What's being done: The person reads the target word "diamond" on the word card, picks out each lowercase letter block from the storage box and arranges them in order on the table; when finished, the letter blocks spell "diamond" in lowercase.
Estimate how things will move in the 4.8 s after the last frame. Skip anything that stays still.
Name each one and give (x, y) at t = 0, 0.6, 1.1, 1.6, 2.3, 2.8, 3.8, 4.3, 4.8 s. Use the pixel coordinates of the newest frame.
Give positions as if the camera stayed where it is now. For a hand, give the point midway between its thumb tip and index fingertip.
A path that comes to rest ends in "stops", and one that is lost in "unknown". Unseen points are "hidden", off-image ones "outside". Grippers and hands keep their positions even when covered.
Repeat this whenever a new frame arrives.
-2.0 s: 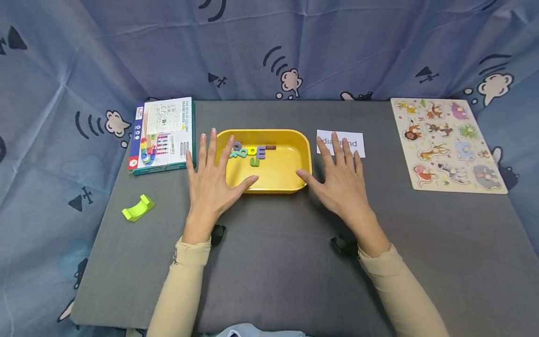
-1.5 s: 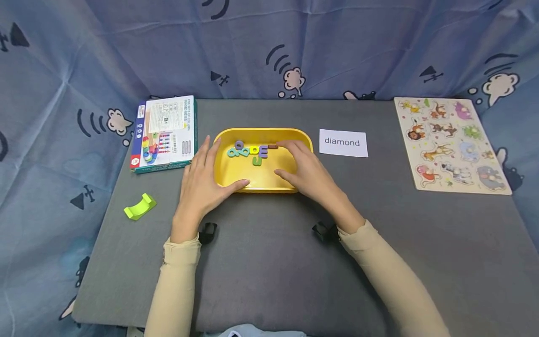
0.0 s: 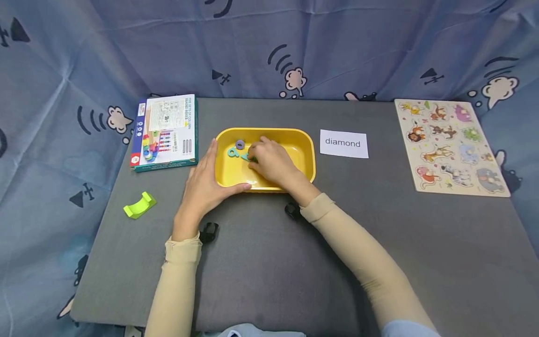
teal letter d block: (246, 157) (253, 159) (277, 151) (326, 149) (326, 169) stops
dark red letter i block: (276, 147) (276, 147) (276, 147) (276, 147) (276, 147) (276, 147) (275, 147) (276, 146) (308, 150)
right hand: (258, 162) (263, 158) (283, 152) (333, 150) (334, 171) (324, 147) (282, 152) (287, 147) (314, 150)

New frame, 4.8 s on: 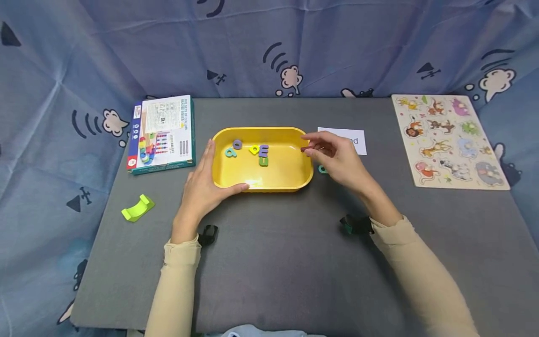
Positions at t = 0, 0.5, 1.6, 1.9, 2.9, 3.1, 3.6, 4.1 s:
dark red letter i block: (305, 148) (339, 157) (332, 168) stops
right hand: (311, 148) (345, 158) (341, 167) (340, 166) (265, 157) (257, 161) (265, 164) (264, 159)

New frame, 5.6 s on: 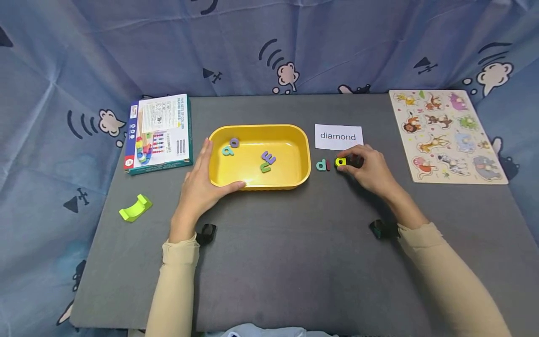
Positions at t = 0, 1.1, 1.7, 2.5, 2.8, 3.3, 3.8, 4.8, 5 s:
purple letter m block: (269, 157) (269, 157) (269, 157) (266, 159) (267, 158) (269, 156) (294, 148) (354, 160) (353, 165)
right hand: (347, 163) (339, 160) (288, 154) (275, 158) (275, 158) (275, 158) (298, 150) (358, 160) (358, 165)

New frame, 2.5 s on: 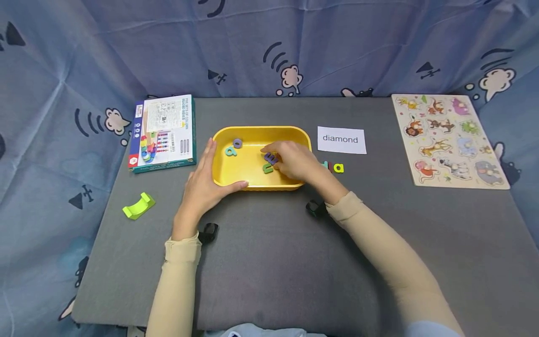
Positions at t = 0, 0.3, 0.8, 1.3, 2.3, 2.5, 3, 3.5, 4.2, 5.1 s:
purple letter m block: (270, 158) (271, 158) (273, 156) (296, 148) (356, 161) (355, 167) stops
purple letter o block: (237, 143) (237, 143) (237, 143) (237, 143) (237, 143) (237, 143) (237, 143) (237, 143) (237, 143) (252, 160)
right hand: (278, 158) (278, 159) (278, 159) (300, 151) (360, 162) (360, 167) (358, 169) (334, 150) (254, 152) (261, 161)

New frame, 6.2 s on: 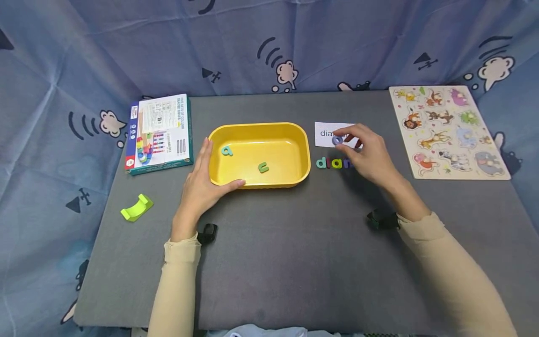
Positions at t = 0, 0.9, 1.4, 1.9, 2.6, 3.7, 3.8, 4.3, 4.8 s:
purple letter o block: (337, 140) (365, 163) stops
green letter n block: (264, 168) (264, 168) (264, 168) (264, 168) (263, 167) (286, 145) (295, 142) (342, 146) (377, 159)
right hand: (343, 141) (370, 163) (333, 149) (276, 160) (271, 168) (292, 149) (301, 146) (345, 148) (380, 159)

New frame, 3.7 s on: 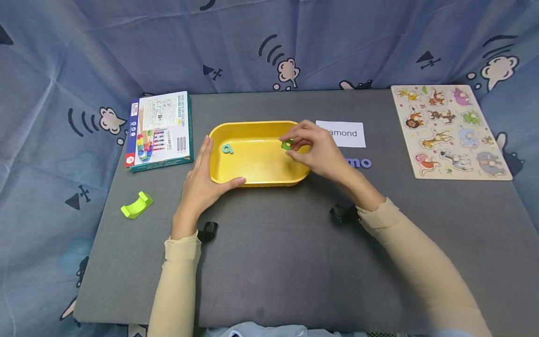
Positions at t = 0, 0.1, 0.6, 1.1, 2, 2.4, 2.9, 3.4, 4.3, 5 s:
green letter n block: (287, 144) (296, 141) (343, 145) (378, 159) (377, 163) stops
teal letter d block: (227, 149) (227, 149) (227, 149) (227, 149) (227, 149) (227, 149) (227, 149) (227, 149) (234, 155) (261, 159)
right hand: (293, 148) (302, 145) (346, 147) (382, 159) (380, 160) (358, 137) (288, 130) (246, 159) (247, 164) (266, 159)

